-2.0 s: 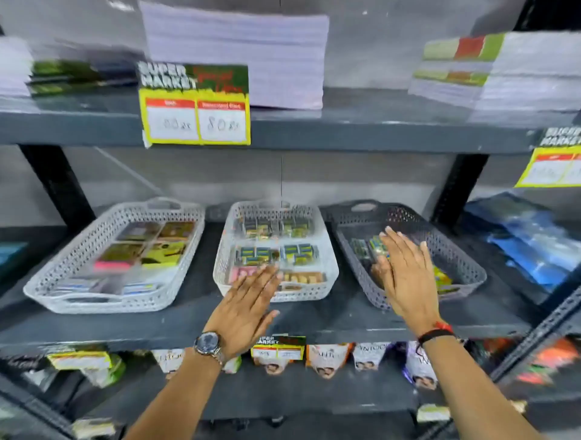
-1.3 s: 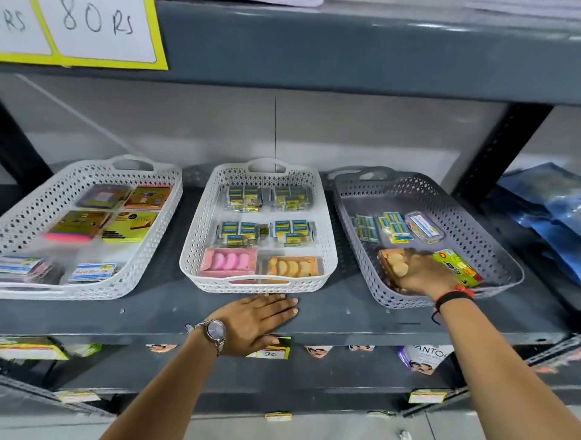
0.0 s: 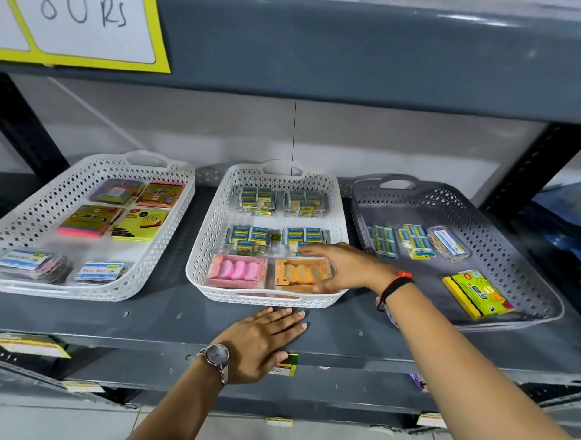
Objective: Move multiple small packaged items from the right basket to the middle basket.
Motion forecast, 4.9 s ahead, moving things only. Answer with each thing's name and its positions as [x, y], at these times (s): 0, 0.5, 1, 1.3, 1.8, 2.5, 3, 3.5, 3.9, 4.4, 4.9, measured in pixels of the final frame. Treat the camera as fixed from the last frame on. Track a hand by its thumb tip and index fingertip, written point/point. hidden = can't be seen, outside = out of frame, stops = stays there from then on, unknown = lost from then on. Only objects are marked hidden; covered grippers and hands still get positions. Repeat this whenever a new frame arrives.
clear pack of blue-yellow erasers: [416, 240] [411, 238] [409, 233] [412, 231] [360, 197] [304, 200] stops
clear pack of blue-yellow erasers: [383, 240] [383, 240] [383, 240] [383, 240] [383, 240] [380, 237] [378, 235] [363, 188] [257, 222] [256, 232] [249, 234]
left hand: [282, 361]/[302, 329] [293, 340]/[300, 328] [293, 337]/[299, 328] [292, 337]/[298, 327] [292, 338]/[298, 328] [291, 340]/[299, 327] [291, 339]/[299, 327] [291, 352]/[301, 329] [293, 344]/[303, 327] [291, 358]/[304, 329] [294, 346]/[304, 327]
right hand: [312, 288]/[296, 245] [416, 241]/[421, 237] [396, 239]/[416, 244] [400, 239]/[429, 235] [360, 214]/[374, 195] [333, 214]/[329, 201] [381, 243]/[390, 230] [357, 198]/[367, 187] [255, 241]/[254, 216] [270, 253]/[266, 220] [299, 216]/[304, 198]

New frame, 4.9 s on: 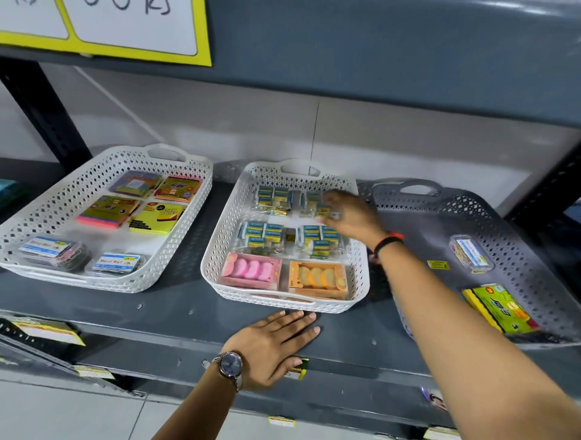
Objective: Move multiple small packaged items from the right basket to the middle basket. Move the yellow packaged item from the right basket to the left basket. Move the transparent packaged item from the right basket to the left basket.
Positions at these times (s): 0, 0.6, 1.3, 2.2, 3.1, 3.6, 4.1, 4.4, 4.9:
yellow pack of sticky notes: [500, 308] [492, 306] [356, 202] [141, 211] [154, 213] stops
transparent box with blue-white label: [471, 253] [471, 253] [471, 253] [471, 253] [471, 253] [465, 245] [462, 247] [434, 210] [232, 193]
left hand: [304, 351]/[315, 331] [306, 348]/[313, 333] [214, 339]/[218, 319] [196, 314]/[205, 277] [211, 309]/[223, 299] [359, 355]/[370, 340] [346, 364]/[365, 332] [328, 364]/[345, 331] [204, 338]/[209, 298]
right hand: [315, 218]/[321, 200] [474, 328]/[510, 301] [351, 236]/[365, 196] [154, 232]/[151, 196] [266, 187]/[265, 164] [447, 249]/[458, 244] [456, 254]/[477, 252] [424, 214]/[435, 227] [230, 208]/[241, 196]

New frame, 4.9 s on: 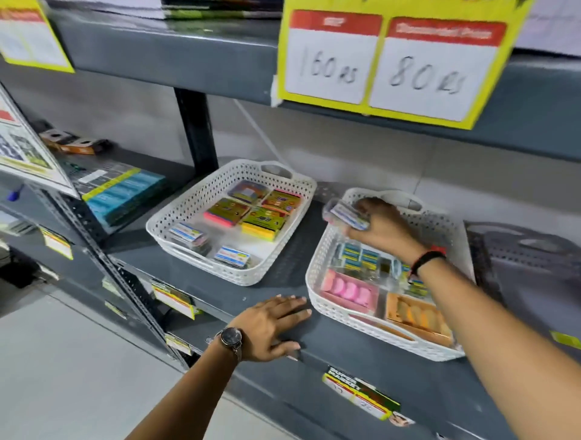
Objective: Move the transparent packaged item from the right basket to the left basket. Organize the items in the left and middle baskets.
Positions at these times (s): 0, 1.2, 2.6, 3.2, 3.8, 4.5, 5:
transparent box with blue-white label: [347, 215] [229, 250] stops
left hand: [295, 343]/[305, 308] [283, 339]/[293, 304] [233, 219]/[243, 213] [243, 227]/[257, 214] [259, 213]/[270, 200] [390, 309]/[407, 284] [388, 318]/[402, 301]
right hand: [342, 229]/[351, 219] [249, 248]/[240, 241] [267, 223]/[273, 220] [270, 236]/[279, 228] [279, 210]/[288, 210] [438, 343]/[429, 298] [434, 337]/[432, 318]

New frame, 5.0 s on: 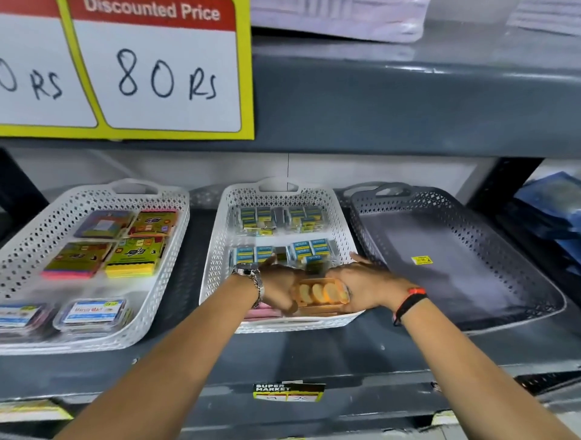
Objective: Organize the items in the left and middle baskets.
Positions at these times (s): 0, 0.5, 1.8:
left hand: [295, 307]/[303, 283] [300, 267]/[298, 225] [243, 277]/[244, 241]
right hand: [337, 305]/[331, 288] [325, 271]/[312, 229] [266, 275]/[258, 240]

